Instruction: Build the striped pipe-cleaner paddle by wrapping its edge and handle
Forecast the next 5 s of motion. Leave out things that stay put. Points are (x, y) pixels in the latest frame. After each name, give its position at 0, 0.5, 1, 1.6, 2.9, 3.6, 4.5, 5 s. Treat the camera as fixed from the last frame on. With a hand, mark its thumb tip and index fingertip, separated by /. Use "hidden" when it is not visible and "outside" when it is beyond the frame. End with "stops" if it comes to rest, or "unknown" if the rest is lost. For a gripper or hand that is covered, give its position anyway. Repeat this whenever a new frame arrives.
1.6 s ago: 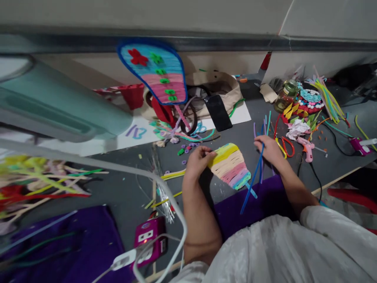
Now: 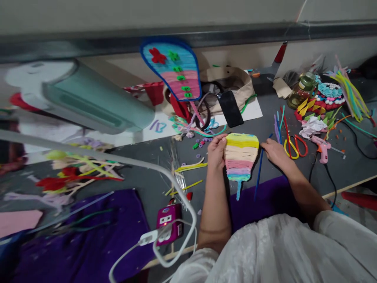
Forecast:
rainbow-striped pipe-cleaner paddle: (241, 156) (242, 134) (230, 133) (222, 130) (233, 144) (242, 148) (237, 153) (240, 151)
dark blue pipe cleaner: (260, 170) (258, 170) (257, 167) (322, 100) (326, 111) (253, 110) (257, 102) (250, 104)
left hand: (228, 139)/(226, 136) (224, 144)/(221, 130) (213, 150)/(213, 131) (208, 146)/(202, 126) (217, 140)/(217, 131) (222, 133)/(233, 136) (226, 138)/(233, 137) (231, 145)/(232, 134)
right hand: (266, 148)/(261, 148) (274, 139)/(268, 139) (264, 146)/(261, 147) (289, 118)/(287, 117) (287, 129)/(285, 121) (237, 120)/(239, 121) (231, 126)/(234, 130) (237, 121)/(236, 125)

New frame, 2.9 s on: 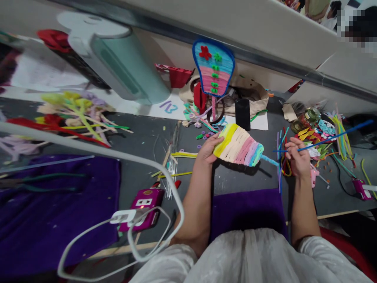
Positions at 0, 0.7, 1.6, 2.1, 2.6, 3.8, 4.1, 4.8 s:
rainbow-striped pipe-cleaner paddle: (239, 147) (245, 153) (240, 156) (244, 155) (243, 154) (240, 151) (238, 149) (229, 156)
dark blue pipe cleaner: (327, 140) (271, 122) (274, 117) (268, 117) (268, 113) (263, 128) (261, 130) (241, 145)
left hand: (226, 139)/(227, 132) (232, 134)/(240, 140) (237, 139)/(241, 141) (239, 146)/(241, 138) (238, 140)/(240, 137) (232, 139)/(232, 137) (227, 138)/(227, 136) (217, 139)/(218, 137)
right hand: (291, 146)/(291, 139) (253, 126)/(252, 128) (244, 131)/(243, 135) (249, 128)/(246, 132) (249, 129)/(247, 133) (248, 131)/(250, 130) (249, 132)/(250, 131) (244, 142)/(239, 139)

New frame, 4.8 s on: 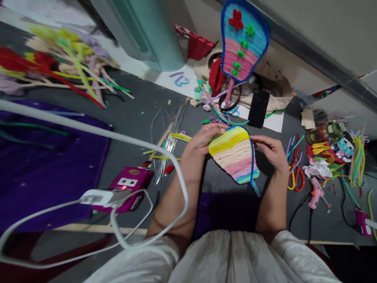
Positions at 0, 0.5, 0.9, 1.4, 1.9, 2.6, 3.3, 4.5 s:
rainbow-striped pipe-cleaner paddle: (234, 154) (234, 154) (235, 151) (235, 149) (235, 144) stops
dark blue pipe cleaner: (252, 147) (253, 145) (253, 144) (252, 142) (252, 136) (250, 133) stops
left hand: (227, 133)/(228, 129) (227, 133)/(228, 130) (228, 131)/(228, 129) (226, 131)/(227, 127) (223, 128)/(223, 123) stops
right hand: (257, 144)/(251, 139) (252, 146)/(251, 138) (252, 146)/(254, 143) (251, 148)/(254, 147) (253, 144)/(256, 143) (256, 144)/(253, 141) stops

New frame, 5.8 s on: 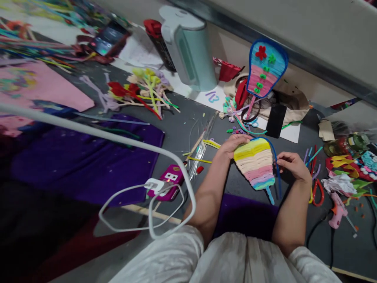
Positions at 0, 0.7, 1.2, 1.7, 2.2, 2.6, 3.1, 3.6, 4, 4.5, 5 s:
dark blue pipe cleaner: (274, 153) (291, 156) (293, 156) (289, 158) (288, 158) (288, 158) (288, 158) (289, 158) (289, 159) (292, 154) (287, 161)
right hand: (277, 162)/(275, 162) (273, 147)/(271, 141) (272, 145)/(270, 141) (271, 146)/(269, 140) (270, 145)/(269, 140) (270, 145)/(269, 140) (270, 145)/(269, 140) (270, 145)/(269, 140) (270, 145)/(270, 140) (274, 144)/(274, 142) (278, 147)/(272, 146)

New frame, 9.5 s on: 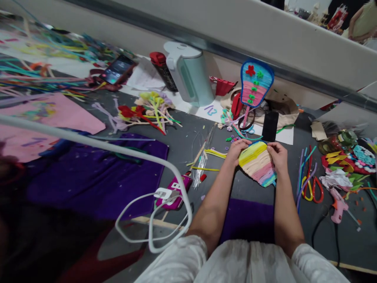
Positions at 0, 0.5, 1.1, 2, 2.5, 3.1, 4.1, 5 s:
rainbow-striped pipe-cleaner paddle: (258, 164) (258, 163) (258, 163) (259, 164) (262, 163) (253, 174) (260, 181) (260, 181)
dark blue pipe cleaner: (267, 144) (267, 143) (267, 143) (265, 142) (270, 141) (268, 150) (279, 179) (281, 183)
left hand: (248, 147)/(250, 144) (251, 147)/(250, 145) (249, 147)/(248, 145) (252, 148)/(251, 146) (258, 149)/(257, 143) (253, 151)/(253, 146) (266, 158)/(264, 158) (267, 162)/(264, 159)
right hand: (269, 147)/(267, 146) (269, 147)/(267, 145) (269, 147)/(267, 146) (267, 147)/(264, 142) (273, 146)/(271, 141) (273, 154)/(268, 152) (280, 166)/(279, 168) (281, 168)/(280, 164)

